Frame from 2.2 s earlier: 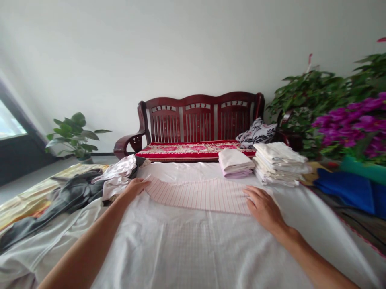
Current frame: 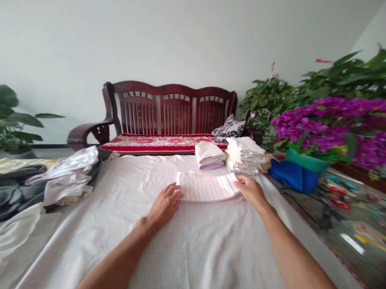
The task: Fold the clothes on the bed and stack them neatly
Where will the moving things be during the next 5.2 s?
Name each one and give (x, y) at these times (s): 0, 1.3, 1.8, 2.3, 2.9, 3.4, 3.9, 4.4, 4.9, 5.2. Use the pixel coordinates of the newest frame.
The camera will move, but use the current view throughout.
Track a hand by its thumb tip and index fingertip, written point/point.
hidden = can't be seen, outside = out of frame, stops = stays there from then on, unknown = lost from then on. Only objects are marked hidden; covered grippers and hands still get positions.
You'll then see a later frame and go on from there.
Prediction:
pink striped garment: (206, 187) (207, 188) (187, 179) (164, 185) (164, 186) (164, 186) (164, 186) (157, 186) (159, 186) (163, 183)
left hand: (174, 201)/(184, 196) (182, 181)/(180, 183) (158, 173)/(156, 178) (134, 183)/(133, 175) (153, 192)/(153, 178) (135, 187)/(136, 177) (147, 193)/(148, 180) (128, 183)/(125, 185) (132, 180)/(130, 184) (143, 171)/(137, 172)

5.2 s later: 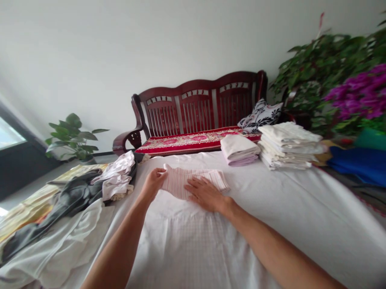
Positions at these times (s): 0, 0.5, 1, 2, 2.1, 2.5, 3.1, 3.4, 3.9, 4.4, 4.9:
pink striped garment: (191, 181) (199, 181) (201, 175) (201, 174) (201, 175) (204, 175) (205, 176) (201, 181) (206, 180) (205, 180) (208, 174)
left hand: (171, 171)/(166, 172) (198, 169)/(197, 166) (196, 195)/(192, 173) (190, 193)/(193, 178) (189, 194)/(194, 178) (191, 195)/(203, 183) (200, 200)/(206, 186) (196, 173)/(198, 165) (205, 177)/(204, 168) (196, 177)/(193, 178) (202, 180)/(198, 174)
right hand: (189, 195)/(184, 187) (201, 166)/(195, 170) (206, 177)/(201, 169) (214, 179)/(204, 165) (215, 180)/(205, 165) (221, 182)/(211, 168) (222, 179)/(214, 171) (209, 175)/(205, 165) (211, 181)/(208, 169) (215, 180)/(224, 175) (220, 176)/(224, 172)

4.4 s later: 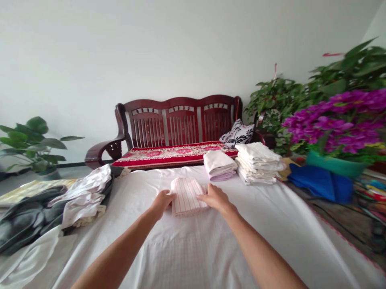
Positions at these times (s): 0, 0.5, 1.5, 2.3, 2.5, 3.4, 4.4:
pink striped garment: (187, 197) (190, 191) (217, 157) (216, 157) (216, 157) (219, 159) (219, 159)
white patterned pants: (86, 195) (86, 195) (86, 195) (86, 195) (86, 195) (86, 195) (93, 191)
left hand: (178, 194)/(176, 194) (184, 197)/(181, 190) (213, 164)/(209, 157) (218, 168)/(217, 162) (214, 173)/(216, 165) (169, 226)/(172, 210) (95, 222)/(97, 207)
right hand: (198, 196)/(206, 190) (202, 192)/(206, 187) (231, 157)/(227, 151) (223, 163)/(220, 159) (223, 162)/(220, 160) (202, 204)/(198, 196) (203, 204)/(200, 198)

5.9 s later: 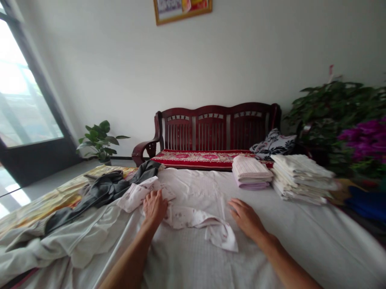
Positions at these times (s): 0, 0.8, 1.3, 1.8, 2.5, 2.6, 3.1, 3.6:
white patterned pants: (172, 210) (202, 212) (205, 214) (238, 231) (232, 233) (233, 231) (240, 239) (240, 237)
left hand: (164, 198)/(162, 191) (184, 199)/(189, 190) (179, 204)/(184, 197) (205, 240)/(209, 240) (201, 247)/(207, 247) (201, 247)/(206, 247) (203, 206)/(204, 208) (198, 203)/(201, 203)
right hand: (233, 209)/(227, 202) (242, 198)/(235, 197) (232, 208)/(232, 208) unknown

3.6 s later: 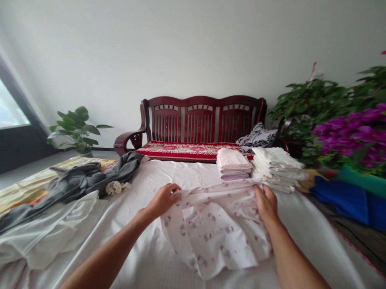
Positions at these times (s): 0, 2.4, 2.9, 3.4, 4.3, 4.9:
white patterned pants: (217, 225) (211, 208) (213, 211) (214, 214) (212, 207) (214, 211)
left hand: (177, 195)/(181, 194) (170, 163)/(170, 165) (157, 218)/(166, 208) (150, 200)/(151, 202) (163, 158)/(161, 161) (157, 165)/(157, 161)
right hand: (256, 185)/(254, 186) (256, 184)/(253, 189) (249, 195)/(247, 196) (259, 192)/(264, 197) (260, 186)/(261, 191) (258, 185)/(260, 191)

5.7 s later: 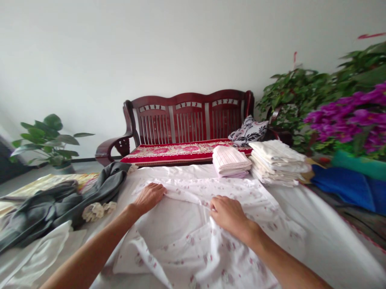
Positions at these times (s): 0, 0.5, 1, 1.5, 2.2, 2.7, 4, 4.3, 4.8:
left hand: (162, 193)/(165, 195) (151, 194)/(158, 197) (195, 196)/(196, 185) (148, 184)/(147, 177) (159, 187)/(158, 178) (148, 240)/(157, 220) (129, 271)/(140, 263) (150, 246)/(154, 238) (208, 214)/(208, 202)
right hand: (215, 208)/(212, 210) (217, 210)/(217, 215) (213, 202)/(209, 191) (213, 202)/(209, 191) (239, 192)/(239, 182) (274, 206)/(274, 201) unknown

